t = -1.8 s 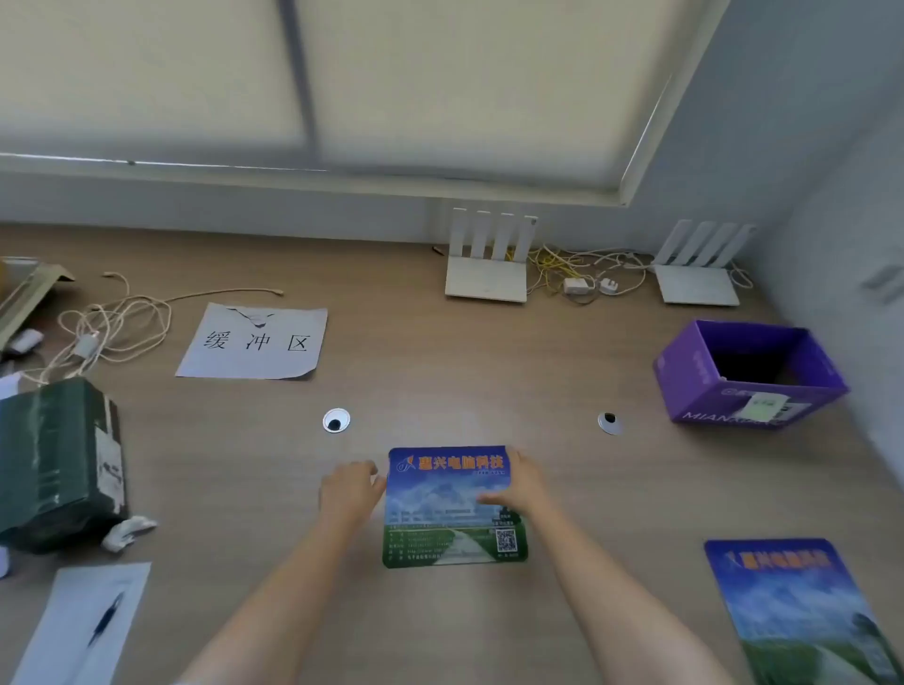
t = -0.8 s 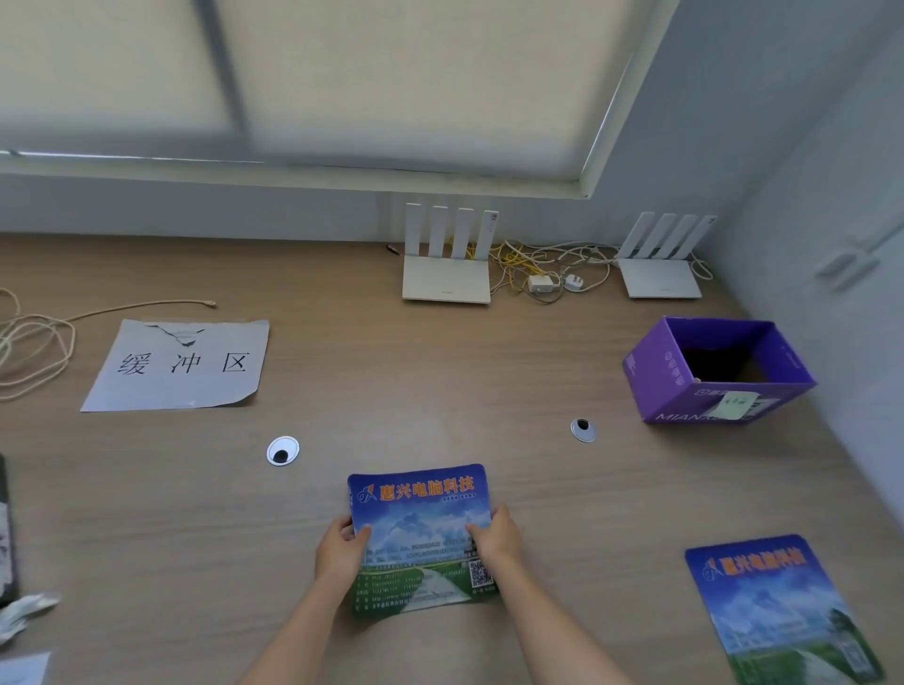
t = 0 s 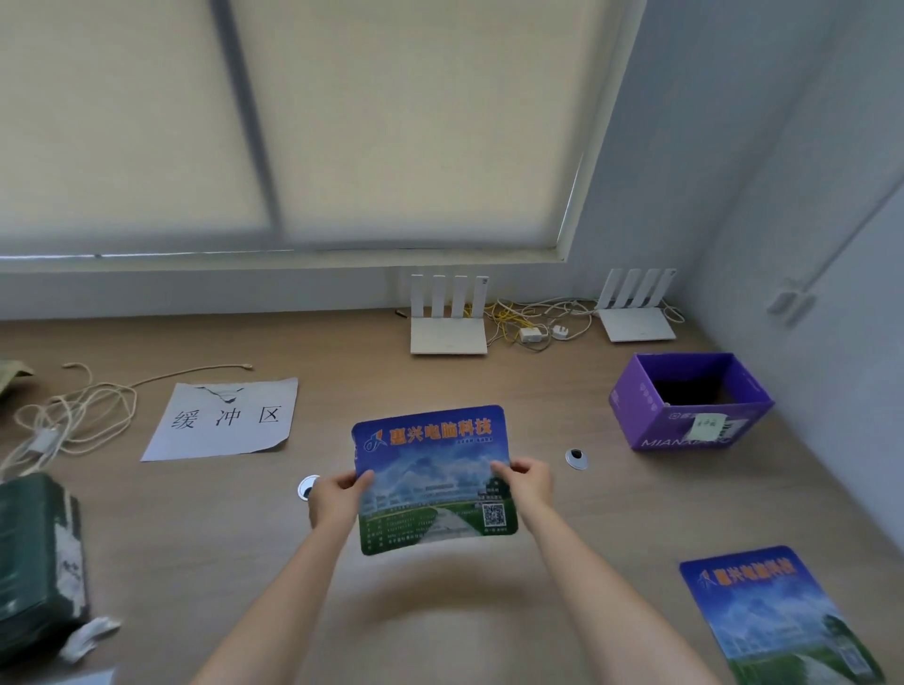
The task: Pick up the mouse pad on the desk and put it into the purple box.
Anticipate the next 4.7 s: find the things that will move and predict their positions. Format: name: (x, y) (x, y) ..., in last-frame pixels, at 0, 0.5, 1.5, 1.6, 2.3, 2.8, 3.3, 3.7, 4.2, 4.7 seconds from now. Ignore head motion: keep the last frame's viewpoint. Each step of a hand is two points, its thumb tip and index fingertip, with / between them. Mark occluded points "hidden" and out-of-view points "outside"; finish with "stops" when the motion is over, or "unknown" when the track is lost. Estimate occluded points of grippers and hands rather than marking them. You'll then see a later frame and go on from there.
blue and green printed mouse pad: (434, 479) (442, 385) (592, 362) (605, 361) (661, 316) (718, 295) (753, 300) (744, 308) (708, 326) (692, 344)
left hand: (373, 474)/(366, 477) (366, 381)/(356, 381) (563, 358)/(538, 360) (576, 356)/(550, 357) (630, 302)/(606, 304) (722, 281)/(689, 283) (779, 289)/(756, 290) (768, 291)/(743, 291) (725, 307)/(703, 307) (700, 324)/(689, 326)
right hand: (490, 467)/(494, 473) (519, 374)/(522, 382) (710, 355)/(704, 353) (723, 358)/(716, 354) (800, 309)/(788, 312) (846, 288)/(830, 289) (869, 291)/(851, 290) (846, 304)/(835, 307) (801, 318)/(798, 319) (779, 334)/(775, 332)

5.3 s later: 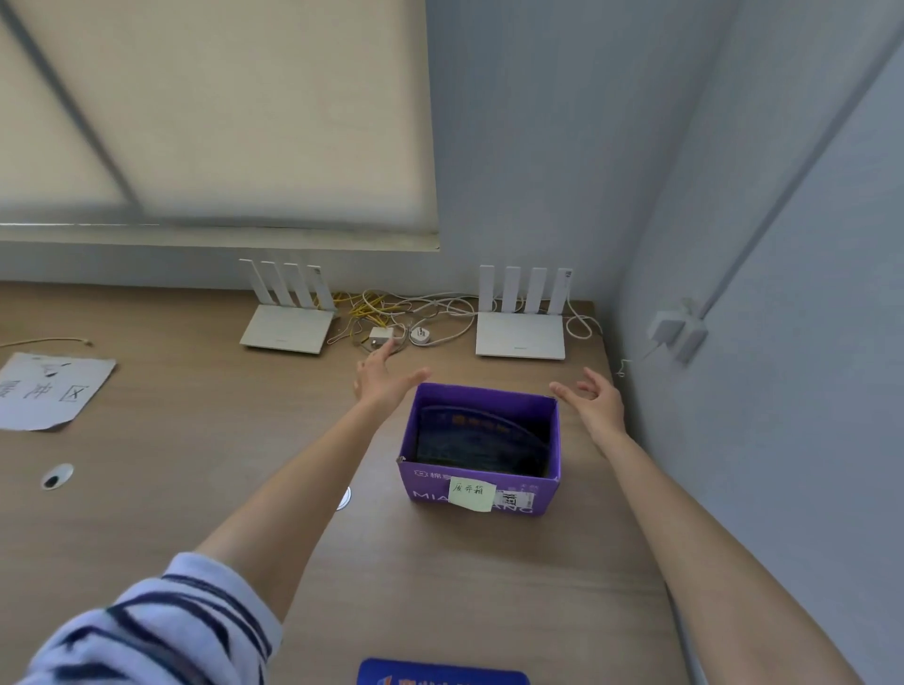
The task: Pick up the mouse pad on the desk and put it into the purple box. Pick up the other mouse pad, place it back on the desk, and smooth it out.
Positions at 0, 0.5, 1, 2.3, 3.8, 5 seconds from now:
blue and green printed mouse pad: (442, 675) (442, 675) (442, 675) (442, 675) outside outside
left hand: (431, 369)/(394, 339) (451, 400)/(401, 344) (422, 442)/(364, 363) outside outside outside
right hand: (549, 386)/(584, 372) (545, 408)/(600, 373) (555, 449)/(631, 396) outside outside outside

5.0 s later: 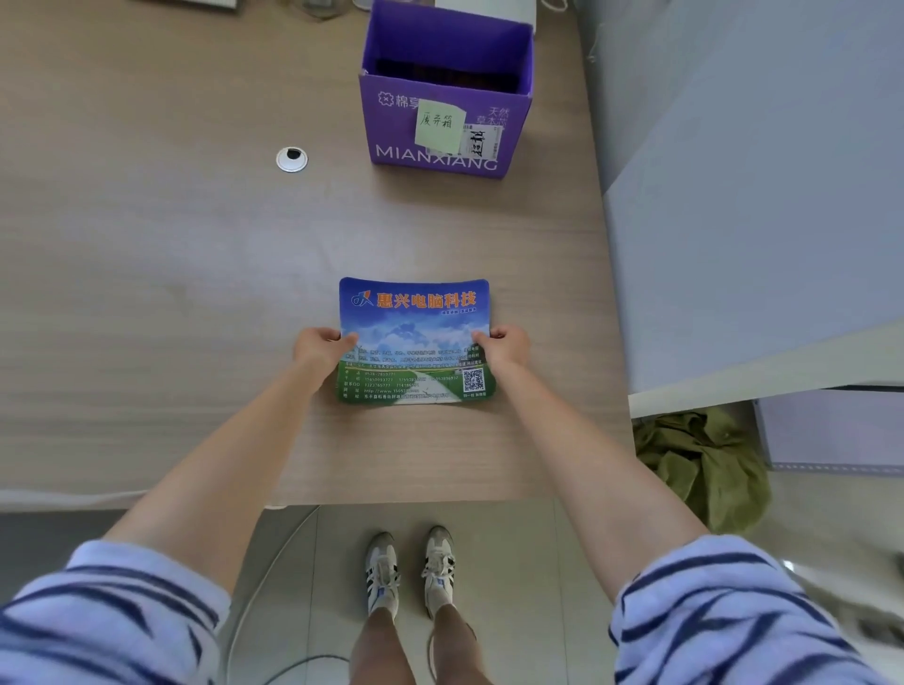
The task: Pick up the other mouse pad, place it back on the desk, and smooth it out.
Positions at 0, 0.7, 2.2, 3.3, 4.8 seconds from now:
blue and green printed mouse pad: (415, 342) (405, 290) outside outside outside
left hand: (356, 336)/(349, 348) (321, 294)/(312, 299) outside outside outside
right hand: (473, 333)/(479, 346) (481, 291)/(486, 303) outside outside outside

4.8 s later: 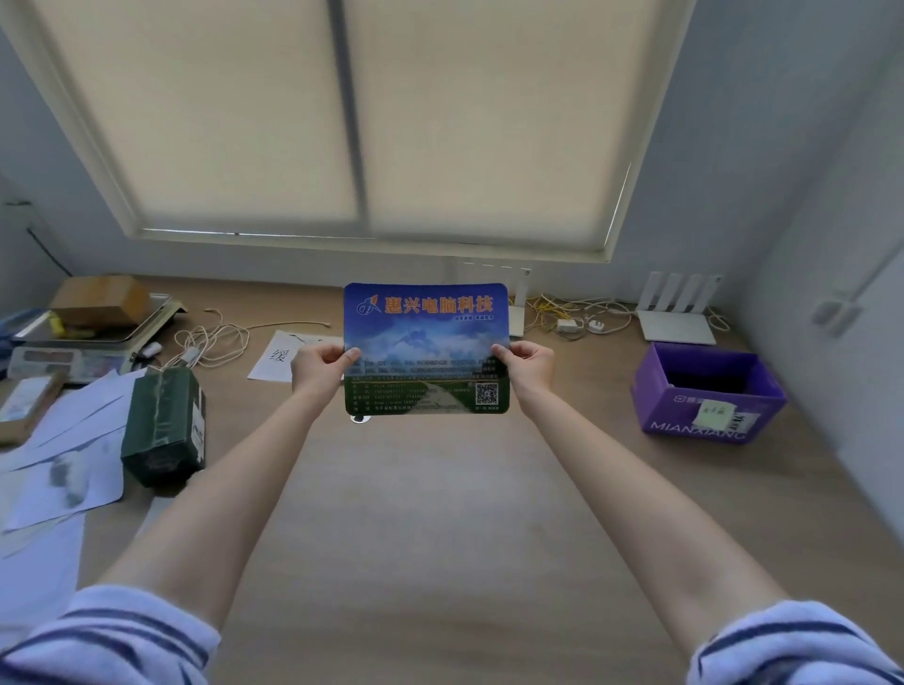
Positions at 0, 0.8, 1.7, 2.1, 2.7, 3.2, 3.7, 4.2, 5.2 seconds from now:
blue and green printed mouse pad: (427, 349) (444, 427) (448, 506) stops
left hand: (358, 350)/(355, 354) (387, 430)/(382, 432) (399, 496)/(392, 505) (401, 502)/(391, 508) (392, 461)/(371, 451) (374, 465)/(353, 454) (396, 454)/(383, 442) stops
right hand: (496, 347)/(497, 351) (500, 427)/(504, 432) (493, 504)/(497, 509) (494, 509)/(504, 512) (498, 465)/(515, 450) (450, 452)/(465, 433) (414, 445)/(424, 426) (413, 451)/(422, 429) (408, 457)/(422, 435)

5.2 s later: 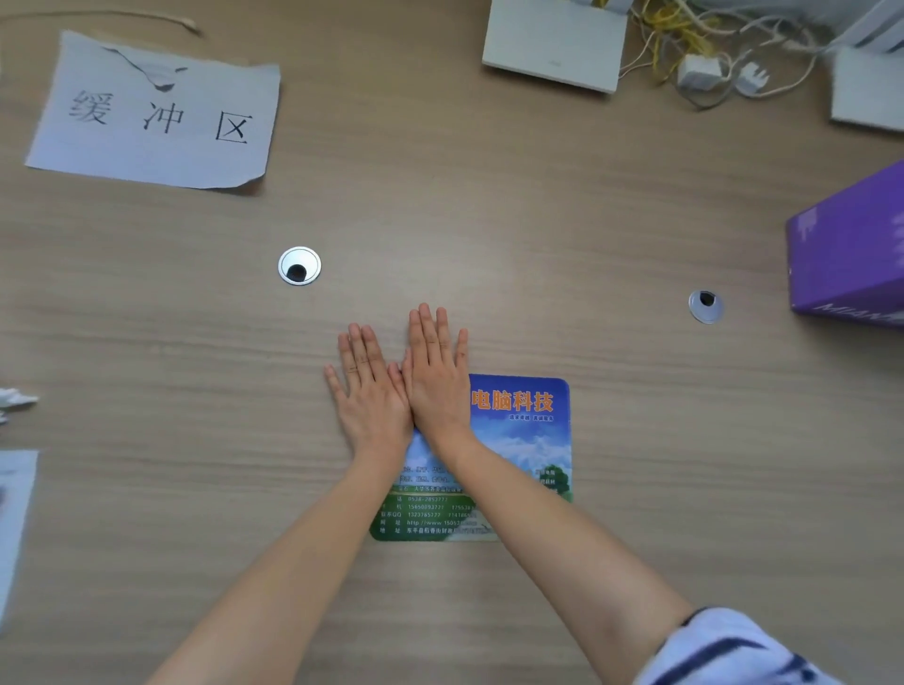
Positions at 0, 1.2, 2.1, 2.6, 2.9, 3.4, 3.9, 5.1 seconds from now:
left hand: (384, 366)/(355, 334) (535, 359)/(523, 320) (535, 358)/(524, 316) (537, 364)/(528, 320) (536, 419)/(525, 375) (528, 457)/(512, 414) (520, 458)/(502, 414) (400, 471)/(388, 427)
right hand: (399, 359)/(424, 315) (563, 359)/(586, 331) (565, 358)/(586, 328) (572, 362)/(593, 335) (578, 410)/(604, 384) (568, 450)/(595, 422) (565, 448)/(590, 419) (492, 455)/(517, 412)

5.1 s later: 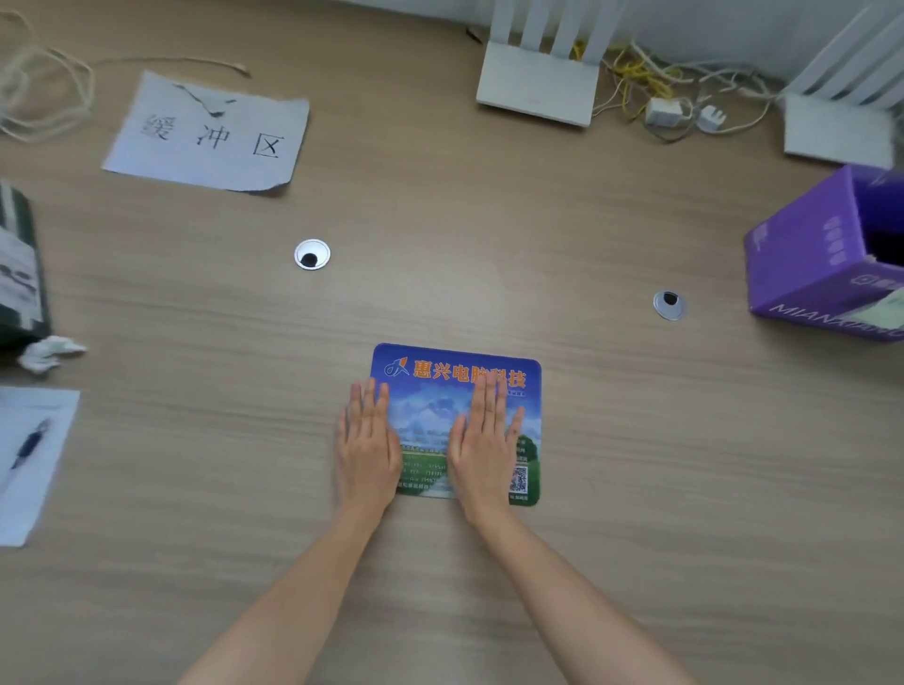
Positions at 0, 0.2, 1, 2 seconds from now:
left hand: (382, 425)/(375, 388) (343, 415)/(317, 384) (353, 411)/(328, 386) (383, 396)/(362, 360)
right hand: (465, 417)/(489, 380) (397, 413)/(415, 371) (375, 410)/(395, 373) (418, 394)/(444, 363)

